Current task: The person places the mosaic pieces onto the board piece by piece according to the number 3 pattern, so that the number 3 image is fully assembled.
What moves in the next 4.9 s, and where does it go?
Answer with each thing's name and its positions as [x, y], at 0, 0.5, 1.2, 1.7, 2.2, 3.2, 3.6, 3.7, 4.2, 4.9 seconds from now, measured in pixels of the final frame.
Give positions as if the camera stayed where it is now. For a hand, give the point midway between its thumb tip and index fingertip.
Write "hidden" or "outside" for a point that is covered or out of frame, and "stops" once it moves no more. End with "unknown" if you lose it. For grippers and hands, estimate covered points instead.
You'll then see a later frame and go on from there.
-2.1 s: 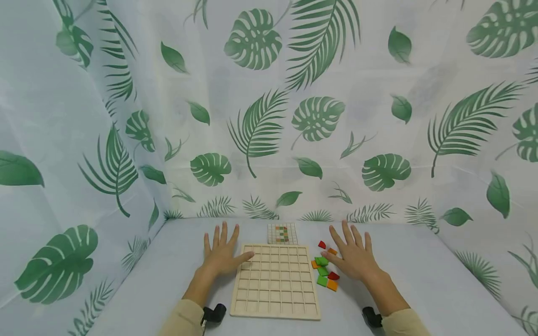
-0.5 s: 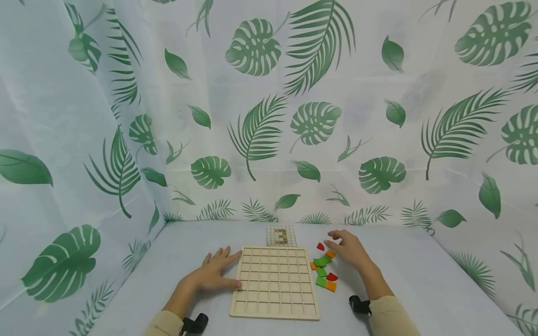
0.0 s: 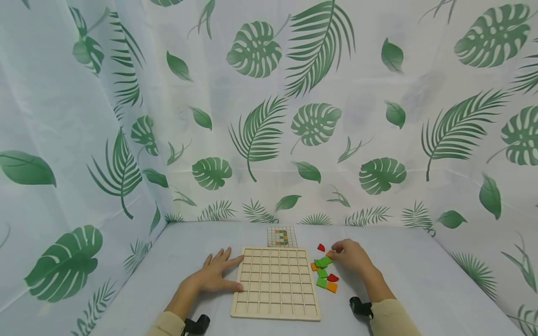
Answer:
orange square tile: [330, 254] [331, 253] [331, 239] [315, 237] [292, 238] [273, 238] [270, 241] [269, 242] [266, 252] [265, 259]
right hand: [339, 253] [340, 255] [336, 238] [322, 237] [299, 238] [281, 238] [278, 240] [277, 242] [274, 252] [273, 259]

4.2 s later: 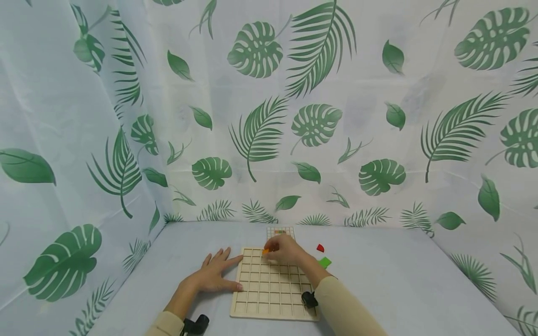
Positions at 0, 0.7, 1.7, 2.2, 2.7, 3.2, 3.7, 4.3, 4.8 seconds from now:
right hand: [273, 252] [272, 259] [273, 260] [272, 259] [278, 247] [294, 240] [312, 241] [322, 250] [326, 261]

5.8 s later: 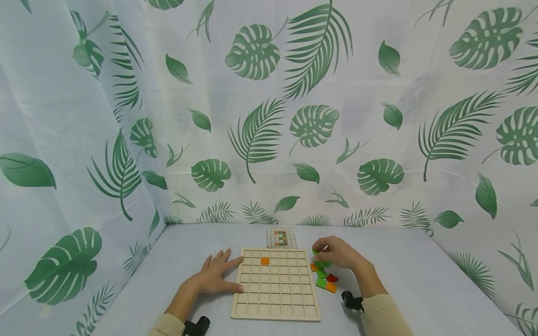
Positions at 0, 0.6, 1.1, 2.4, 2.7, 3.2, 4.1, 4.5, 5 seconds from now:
green square tile: [316, 253] [299, 246] [284, 246] [273, 259] stops
right hand: [321, 254] [305, 245] [291, 248] [281, 263] [280, 263] [281, 261] [280, 261] [281, 261] [286, 250]

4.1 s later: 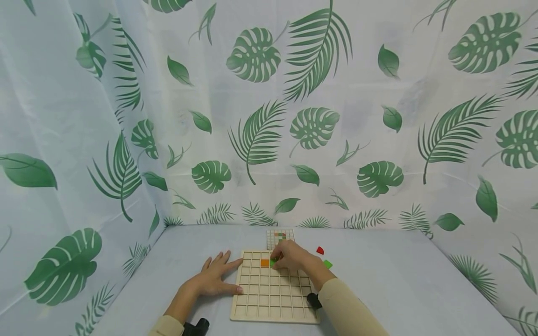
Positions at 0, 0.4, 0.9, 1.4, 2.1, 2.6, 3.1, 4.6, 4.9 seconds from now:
red quarter-circle tile: [320, 250] [320, 250] [320, 250] [320, 250] [320, 250] [320, 249] [320, 249] [303, 239] [295, 242]
right hand: [280, 263] [280, 263] [286, 252] [302, 240] [317, 238] [323, 244] [325, 250] [307, 241] [300, 245]

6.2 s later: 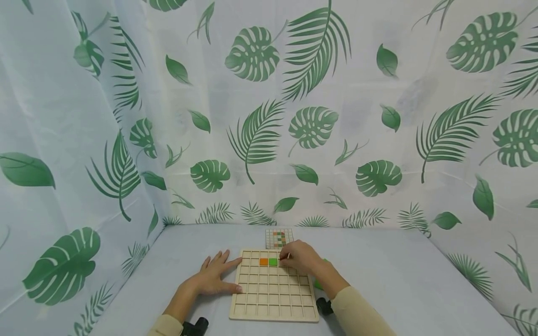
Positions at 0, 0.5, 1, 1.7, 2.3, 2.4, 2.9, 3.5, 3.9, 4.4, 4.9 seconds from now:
right hand: [288, 262] [287, 263] [288, 264] [288, 264] [288, 264] [287, 264] [289, 258] [308, 245] [316, 248] [321, 259] [322, 266]

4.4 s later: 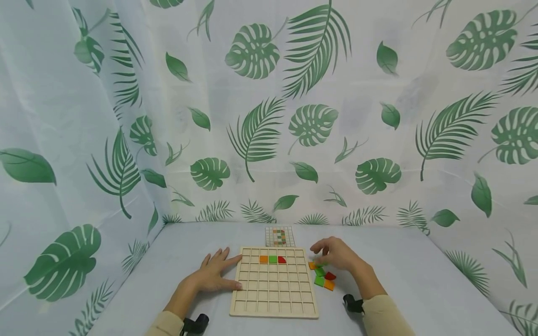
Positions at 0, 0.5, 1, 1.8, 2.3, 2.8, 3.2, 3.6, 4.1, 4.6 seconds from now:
green square tile: [317, 262] [317, 260] [308, 246] [290, 249] [285, 256] [284, 266] stops
right hand: [321, 256] [321, 263] [313, 248] [296, 252] [291, 259] [291, 267] stops

